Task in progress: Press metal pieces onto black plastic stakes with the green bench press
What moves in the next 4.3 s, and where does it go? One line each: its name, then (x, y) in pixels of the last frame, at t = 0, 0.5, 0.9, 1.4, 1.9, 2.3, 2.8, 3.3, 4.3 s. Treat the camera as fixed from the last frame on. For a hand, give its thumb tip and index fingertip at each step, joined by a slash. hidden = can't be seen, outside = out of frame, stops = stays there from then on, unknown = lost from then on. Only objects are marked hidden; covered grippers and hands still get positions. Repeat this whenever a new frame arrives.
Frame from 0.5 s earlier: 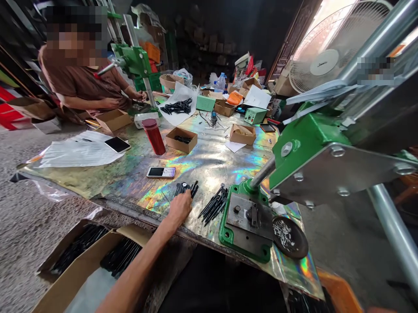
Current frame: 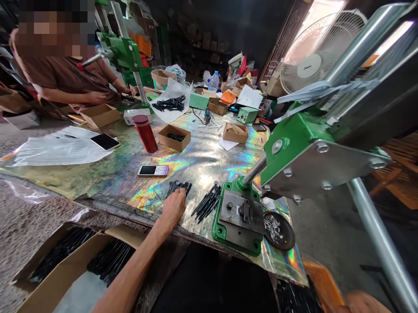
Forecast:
black plastic stake: hidden hidden (199, 201) (202, 201) (219, 214) (230, 218) (232, 221) (228, 222) (240, 201)
small metal piece: hidden hidden hidden hidden hidden (269, 230) (248, 232) (244, 233) hidden
left hand: (184, 199)/(185, 197) (192, 208)/(196, 205) (194, 208)/(193, 209) (205, 209)/(201, 209) (233, 221)/(225, 219) (245, 224)/(239, 222) (244, 226)/(241, 226) (241, 227)/(238, 228) (246, 204)/(244, 204)

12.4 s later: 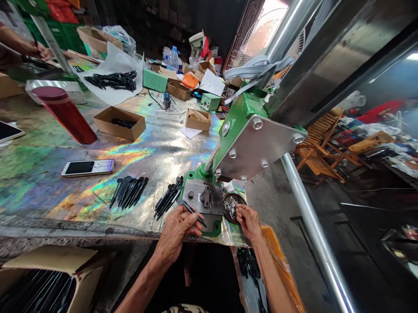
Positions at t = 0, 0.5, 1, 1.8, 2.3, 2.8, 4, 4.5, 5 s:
black plastic stake: (194, 213) (196, 212) (200, 209) (197, 214) (190, 214) (194, 201) (200, 189) (207, 189) (213, 188)
small metal piece: hidden (235, 205) (229, 208) (214, 215) (209, 212) (205, 205) hidden hidden hidden
left hand: (201, 213)/(198, 213) (204, 211)/(201, 213) (210, 210)/(205, 210) (206, 211)/(201, 213) (202, 211)/(196, 211) (203, 200)/(202, 201) (206, 190)/(204, 193) (208, 195)/(211, 196) (210, 195)/(211, 191)

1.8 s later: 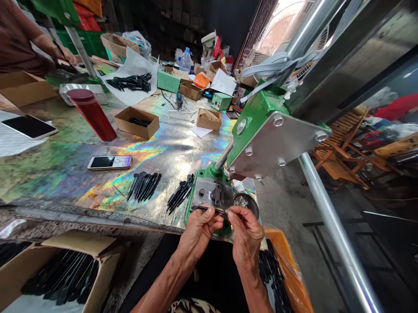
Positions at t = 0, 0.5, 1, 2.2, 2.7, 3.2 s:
black plastic stake: (209, 210) (202, 209) (205, 197) (211, 186) (218, 187) (223, 186)
small metal piece: (226, 212) (220, 209) (216, 202) hidden hidden hidden
left hand: (218, 208)/(213, 210) (214, 208)/(208, 207) (214, 197)/(213, 198) (217, 188)/(215, 190) (219, 192)/(222, 193) (220, 193)/(222, 189)
right hand: (230, 212)/(231, 210) (224, 208)/(225, 208) (218, 204)/(220, 199) (307, 243)/(302, 230) unknown

